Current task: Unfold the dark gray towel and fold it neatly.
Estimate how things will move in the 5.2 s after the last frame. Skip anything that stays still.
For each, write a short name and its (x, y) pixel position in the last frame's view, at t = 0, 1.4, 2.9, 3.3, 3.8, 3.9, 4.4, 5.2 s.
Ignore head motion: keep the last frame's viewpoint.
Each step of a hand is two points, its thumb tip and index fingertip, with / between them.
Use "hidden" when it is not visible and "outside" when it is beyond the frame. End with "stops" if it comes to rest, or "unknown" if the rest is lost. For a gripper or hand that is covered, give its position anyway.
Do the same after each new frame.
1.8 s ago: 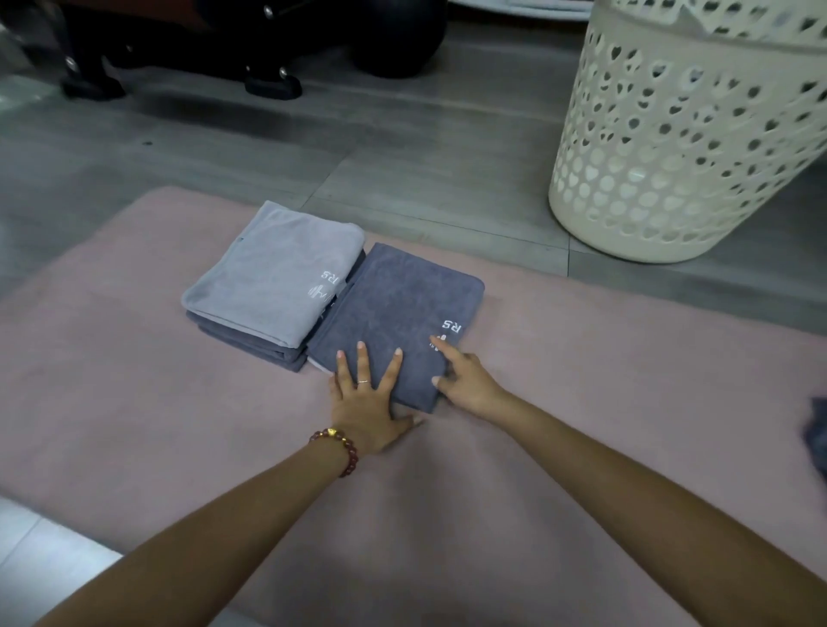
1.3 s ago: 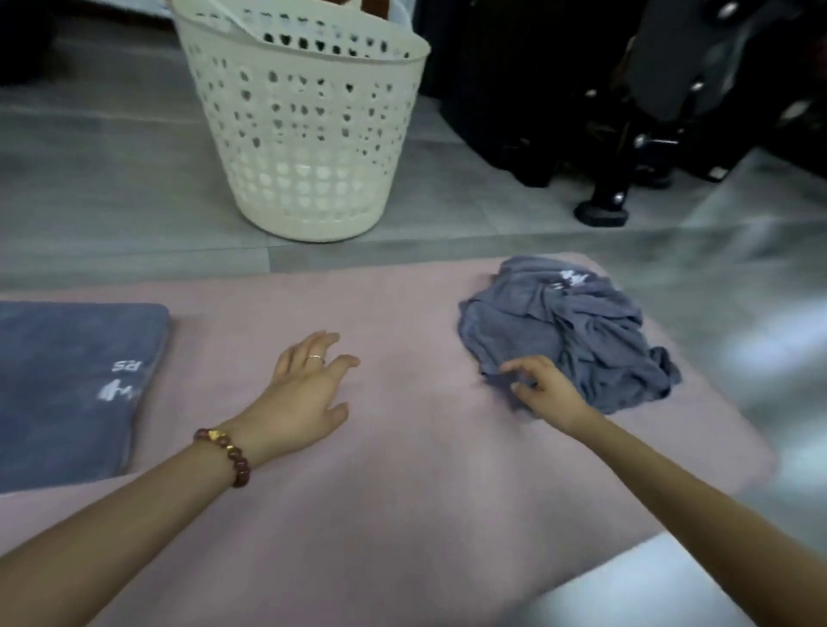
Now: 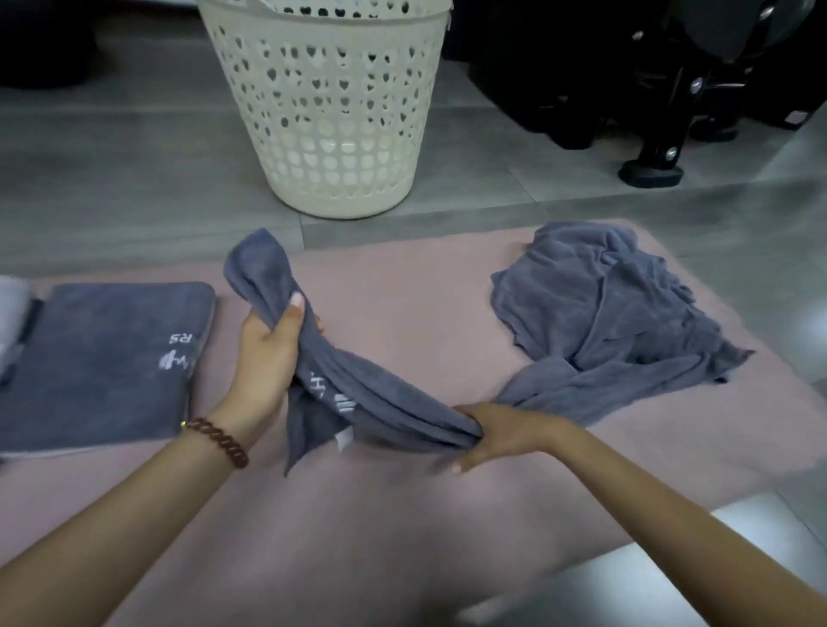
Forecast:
dark gray towel with white logo: (394, 411) (406, 381) (387, 364) (379, 377) (395, 379) (394, 376) (375, 359) (384, 369)
left hand: (291, 292)/(310, 316) (364, 409)/(356, 395) (334, 379)/(346, 376) (279, 408)/(295, 363) (253, 389)/(257, 375) (252, 370)/(265, 368) (184, 322)/(203, 331) (289, 392)/(250, 352)
right hand: (441, 466)/(434, 430) (407, 411)/(387, 398) (497, 368)/(491, 350) (506, 344)/(495, 357) (567, 356)/(558, 367) (567, 350)/(560, 359) (560, 326)/(552, 342) (543, 327)/(536, 338)

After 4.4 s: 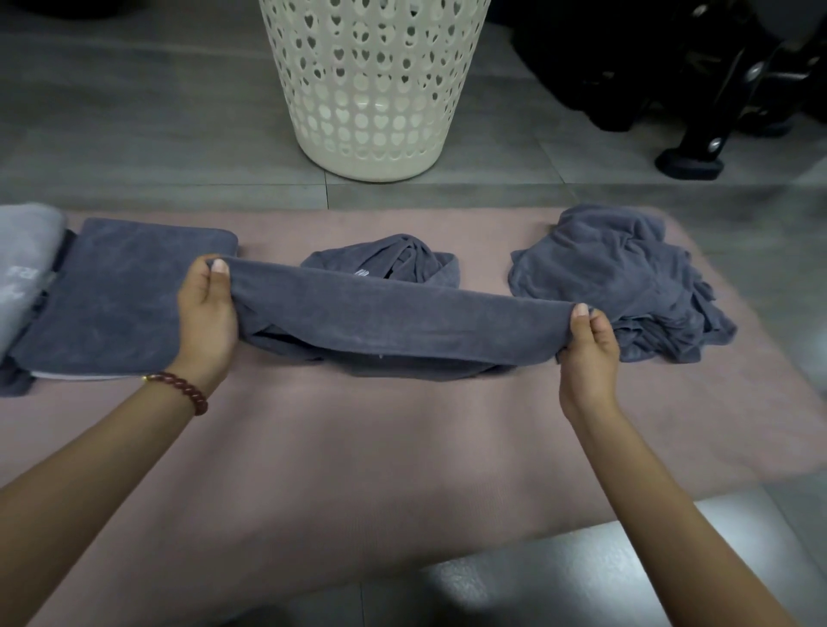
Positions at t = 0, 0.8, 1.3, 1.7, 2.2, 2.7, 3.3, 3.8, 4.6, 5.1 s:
dark gray towel with white logo: (394, 317) (399, 330) (411, 348) (403, 355) (407, 356) (374, 354) outside hidden outside outside
left hand: (215, 260)/(233, 271) (308, 340)/(274, 299) (307, 386)/(310, 360) (249, 380)/(263, 365) (301, 362)/(296, 333) (436, 312)/(441, 258) unknown
right hand: (579, 304)/(570, 318) (562, 305)/(553, 316) (542, 336)/(536, 345) (546, 344)/(538, 350) (531, 361)/(532, 363) (461, 280)/(446, 268) outside unknown

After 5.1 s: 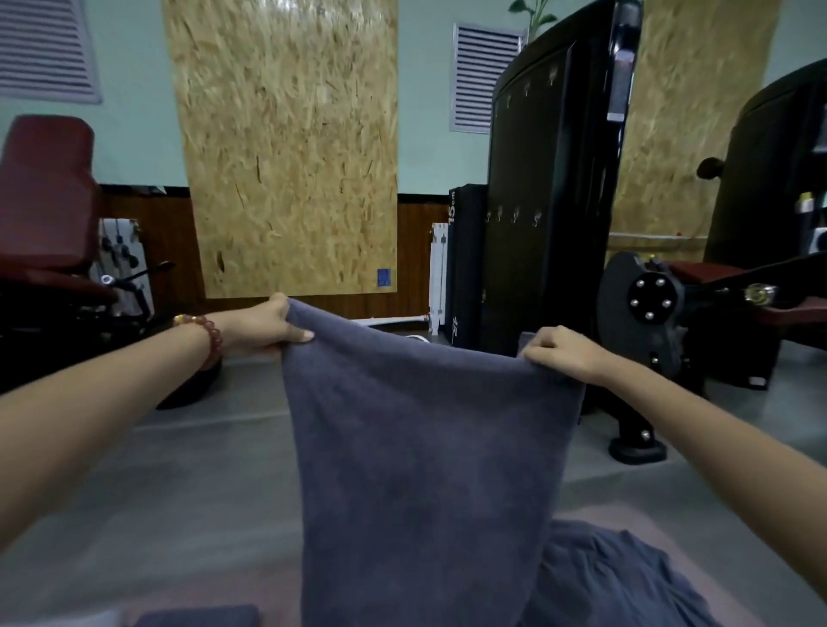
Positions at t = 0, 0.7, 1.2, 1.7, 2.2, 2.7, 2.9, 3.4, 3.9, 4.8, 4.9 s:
dark gray towel with white logo: (426, 478) (414, 236) (414, 616) outside outside outside (410, 618) outside outside outside outside
left hand: (322, 334)/(309, 322) (241, 3)/outside (367, 517)/(353, 527) outside outside outside (306, 625)/(308, 626) outside outside (318, 618)/(314, 618) (319, 611)/(319, 608)
right hand: (515, 356)/(526, 375) (525, 58)/(527, 65) (487, 592)/(470, 582) outside outside outside outside outside outside outside outside

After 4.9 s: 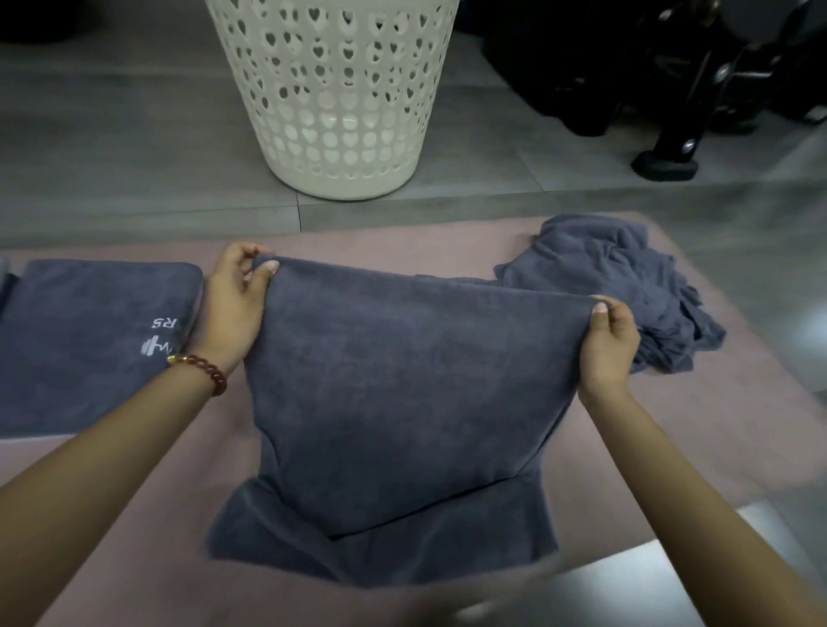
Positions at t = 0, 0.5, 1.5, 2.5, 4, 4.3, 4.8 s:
dark gray towel with white logo: (407, 414) (405, 423) (409, 396) (404, 401) (426, 284) (424, 289) (427, 221)
left hand: (274, 261)/(272, 254) (280, 314)/(261, 327) (373, 306)/(377, 321) (300, 276)/(306, 279) outside outside outside
right hand: (603, 305)/(590, 298) (590, 338)/(579, 335) (481, 307)/(487, 302) (542, 296)/(557, 293) (809, 17)/outside (797, 30)/outside outside

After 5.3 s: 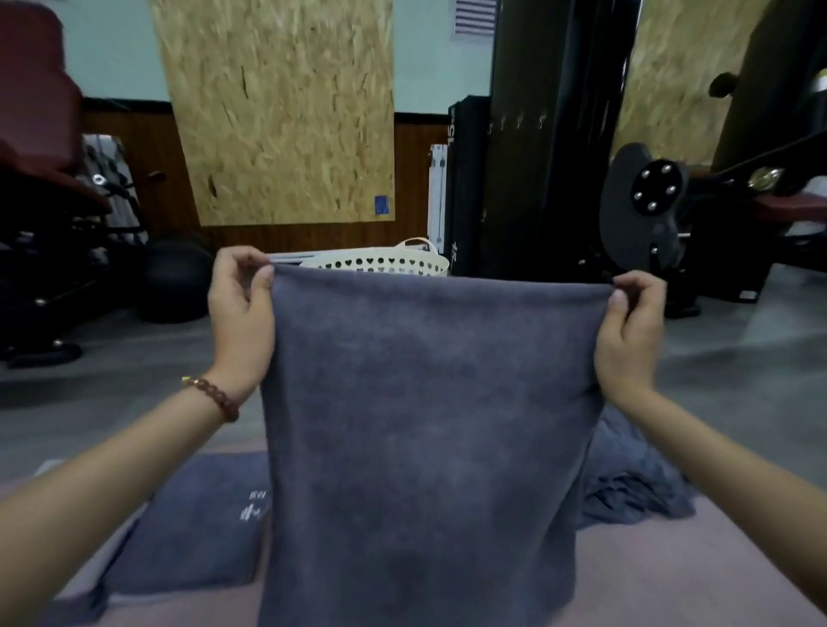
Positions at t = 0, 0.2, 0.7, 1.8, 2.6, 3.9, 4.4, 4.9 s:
dark gray towel with white logo: (429, 446) (432, 508) (425, 580) (412, 544) (420, 573) (420, 564) (416, 565) (422, 572)
left hand: (262, 266)/(263, 256) (292, 340)/(293, 335) (314, 430)/(313, 431) (367, 469)/(369, 450) (335, 589)/(316, 563) outside outside (293, 585)/(300, 593)
right hand: (622, 290)/(618, 279) (561, 340)/(562, 330) (516, 416)/(513, 419) (420, 480)/(414, 458) (540, 610)/(547, 572) outside outside (558, 567)/(549, 571)

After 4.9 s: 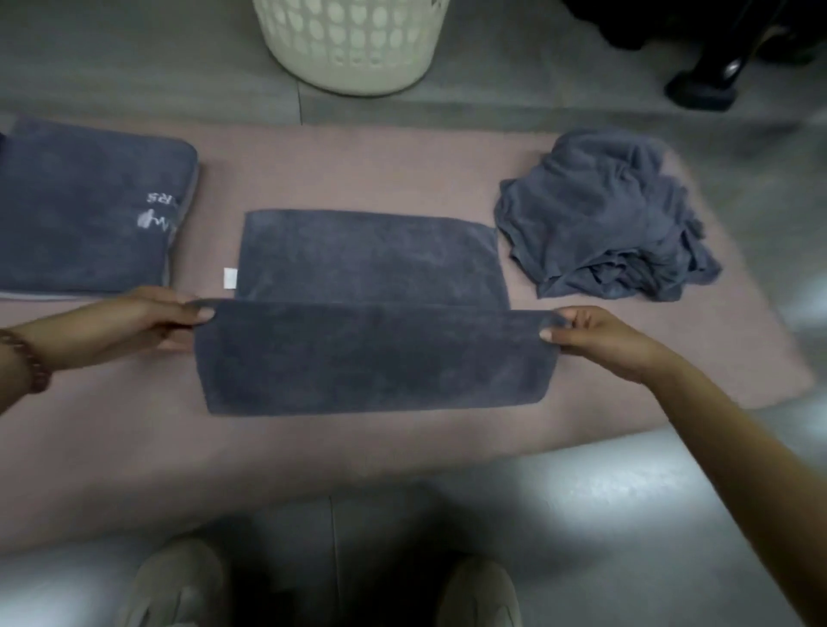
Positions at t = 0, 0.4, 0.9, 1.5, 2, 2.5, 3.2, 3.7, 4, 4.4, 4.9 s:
dark gray towel with white logo: (375, 317) (376, 294) (374, 286) (379, 281) (376, 280) (376, 284) (375, 281) (360, 276) (312, 237) (305, 268) (302, 272)
left hand: (214, 305)/(227, 313) (243, 223)/(246, 247) (243, 203)/(240, 221) (256, 205)/(235, 206) (284, 312)/(289, 275) (300, 250)/(291, 213) (273, 324)/(281, 291) (271, 293)/(272, 275) (231, 214)/(266, 228) (266, 257)/(262, 230) (260, 289)/(231, 241)
right hand: (541, 342)/(525, 338) (491, 247)/(489, 254) (493, 223)/(494, 231) (499, 226)/(508, 218) (462, 319)/(464, 286) (458, 251)/(482, 223) (491, 333)/(508, 310) (475, 266)/(494, 237) (250, 271)/(245, 204) (300, 298)/(318, 245) (301, 300)/(325, 257)

